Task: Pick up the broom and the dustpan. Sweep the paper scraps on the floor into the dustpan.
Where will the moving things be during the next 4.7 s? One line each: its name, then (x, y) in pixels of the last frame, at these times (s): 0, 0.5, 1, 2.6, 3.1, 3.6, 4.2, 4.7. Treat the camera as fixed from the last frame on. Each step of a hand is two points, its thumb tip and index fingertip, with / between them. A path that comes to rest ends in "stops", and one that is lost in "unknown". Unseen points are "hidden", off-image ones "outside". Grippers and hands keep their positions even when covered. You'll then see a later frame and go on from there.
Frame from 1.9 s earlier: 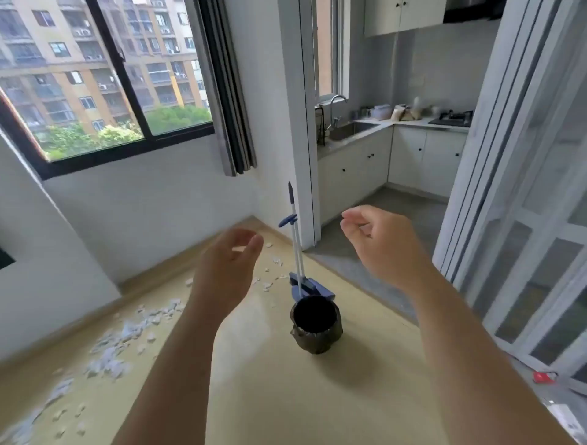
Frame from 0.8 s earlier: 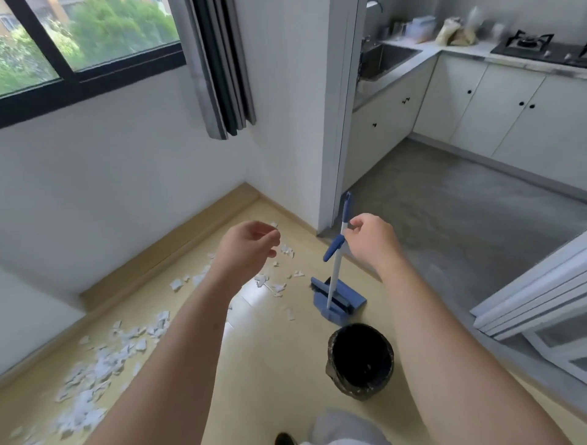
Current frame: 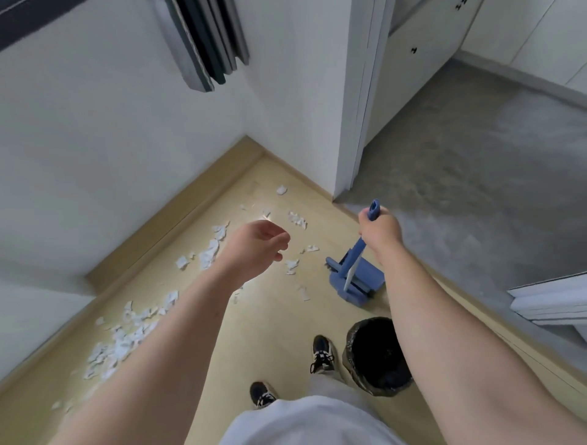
blue broom with white pole: (360, 252) (319, 236) (276, 248) (321, 247) (320, 270) (263, 304) (230, 320) (281, 244)
blue long-handled dustpan: (356, 280) (315, 287) (261, 324) (205, 331) (193, 289) (107, 331) (37, 382) (89, 313)
pile of white paper scraps: (128, 335) (128, 335) (128, 335) (128, 335) (128, 335) (128, 335) (120, 321) (206, 307)
left hand: (286, 235)/(288, 239) (300, 227)/(290, 259) (257, 240)/(239, 270) (166, 260)/(173, 295) (123, 282)/(126, 322) (21, 330)/(47, 366) outside (24, 270)/(40, 308)
right hand: (366, 210)/(364, 220) (275, 161)/(295, 178) (205, 199)/(224, 204) (293, 278)/(296, 273) (293, 298)/(284, 295) (244, 337)/(231, 339) (203, 352)/(197, 356) (249, 265)/(241, 269)

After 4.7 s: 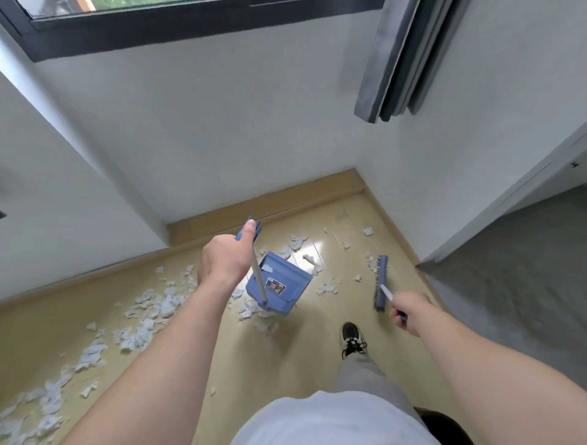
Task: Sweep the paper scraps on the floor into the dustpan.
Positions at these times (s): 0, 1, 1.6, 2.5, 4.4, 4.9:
blue broom with white pole: (384, 289) (371, 192) (311, 230) (344, 250) hidden (283, 304)
blue long-handled dustpan: (276, 284) (319, 175) (261, 236) (253, 295) (188, 411) (226, 414)
pile of white paper scraps: (252, 307) (252, 307) (278, 248) (232, 328) stops
left hand: (247, 219)/(239, 258) (277, 162)/(281, 191) (219, 216)/(226, 250) (227, 250)/(220, 288) (158, 380)/(146, 426) (189, 410)/outside
right hand: (399, 306)/(390, 305) (378, 205)/(370, 203) (338, 242)/(337, 242) (370, 270)/(369, 268) unknown

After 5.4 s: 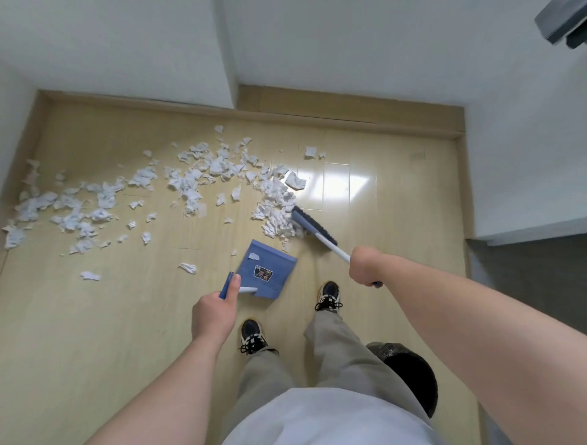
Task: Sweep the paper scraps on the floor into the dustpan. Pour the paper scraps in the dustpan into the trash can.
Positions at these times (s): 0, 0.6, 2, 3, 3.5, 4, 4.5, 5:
blue broom with white pole: (327, 241) (309, 280) (285, 299) outside outside outside outside outside
blue long-handled dustpan: (264, 272) (253, 289) (236, 306) (280, 397) outside outside outside outside
pile of white paper scraps: (277, 213) (252, 247) (245, 290) (279, 298) (318, 387) outside outside outside
left hand: (235, 276)/(226, 314) (229, 275)/(221, 312) (214, 284)/(207, 324) (230, 395)/(206, 439) outside outside outside outside
right hand: (367, 271)/(364, 270) (373, 288)/(376, 293) (345, 317)/(348, 323) outside outside outside outside outside

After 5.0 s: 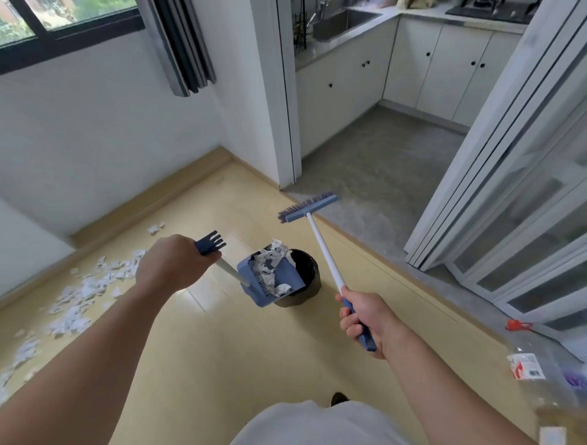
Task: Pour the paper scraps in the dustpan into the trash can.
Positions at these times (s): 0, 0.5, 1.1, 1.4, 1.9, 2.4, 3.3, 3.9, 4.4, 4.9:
blue long-handled dustpan: (269, 275) (267, 274) (267, 276) (262, 275) (255, 276) (257, 262) (256, 259) stops
pile of white paper scraps: (271, 268) (272, 266) (274, 269) (273, 272) (261, 276) (263, 264) (266, 263) (267, 258) stops
left hand: (213, 250)/(191, 269) (226, 234)/(200, 249) (232, 233)/(204, 244) (238, 233)/(210, 242) (230, 231)/(202, 240) (239, 233)/(211, 242) (243, 241)/(220, 249) (248, 239)/(225, 244) stops
right hand: (342, 290)/(337, 302) (338, 292)/(332, 303) (337, 298)/(331, 307) (332, 300)/(327, 308) (330, 297)/(324, 307) (329, 298)/(325, 308) (327, 294)/(321, 301) stops

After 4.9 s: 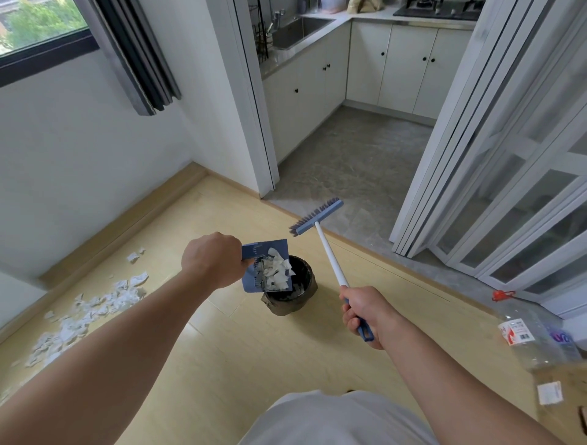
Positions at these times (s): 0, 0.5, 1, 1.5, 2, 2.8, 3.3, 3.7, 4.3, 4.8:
blue broom with white pole: (328, 250) (330, 254) (332, 256) (332, 256) (333, 257) (329, 255) (325, 254) (315, 252) (308, 254) (301, 255)
blue long-handled dustpan: (265, 266) (265, 270) (266, 269) (265, 268) (266, 265) (264, 263) (258, 253) (253, 257) (249, 261) (249, 266)
pile of white paper scraps: (275, 271) (277, 275) (275, 276) (274, 277) (274, 275) (290, 289) stops
left hand: (253, 250)/(232, 258) (253, 252)/(234, 258) (256, 255)/(238, 258) (255, 252)/(238, 257) (257, 255)/(236, 260) (254, 248)/(239, 252) (248, 249)/(226, 256) (242, 251)/(224, 257) (234, 248)/(213, 258) (244, 257)/(223, 265)
right hand: (343, 293)/(338, 302) (345, 296)/(341, 306) (347, 298)/(343, 309) (347, 299)/(343, 309) (347, 300)/(343, 310) (343, 298)/(340, 311) (340, 296)/(337, 309) (330, 292)/(331, 307) (320, 292)/(320, 302) (316, 295)/(317, 308)

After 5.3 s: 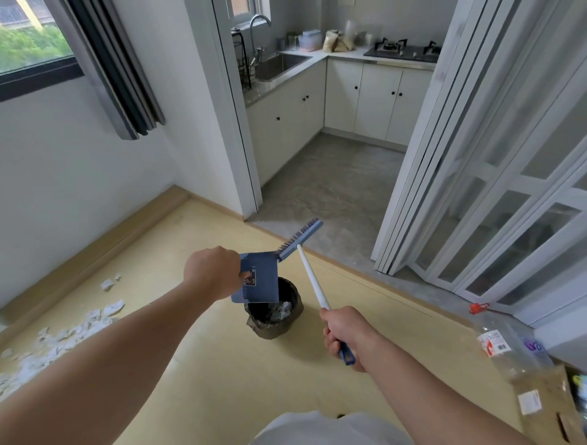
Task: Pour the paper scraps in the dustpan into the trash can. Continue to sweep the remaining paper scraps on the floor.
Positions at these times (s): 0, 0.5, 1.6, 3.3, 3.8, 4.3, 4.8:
blue broom with white pole: (312, 275) (301, 272) (117, 292) (28, 217) outside outside outside
blue long-handled dustpan: (255, 277) (246, 266) (76, 363) outside outside outside outside
pile of white paper scraps: (280, 311) (280, 311) (280, 311) (280, 311) (87, 313) outside outside
left hand: (243, 265)/(227, 273) (229, 254)/(209, 266) (19, 362)/(14, 386) outside outside outside outside
right hand: (324, 315)/(322, 326) (314, 313)/(312, 325) (145, 316)/(138, 310) (38, 227)/(30, 224) unknown

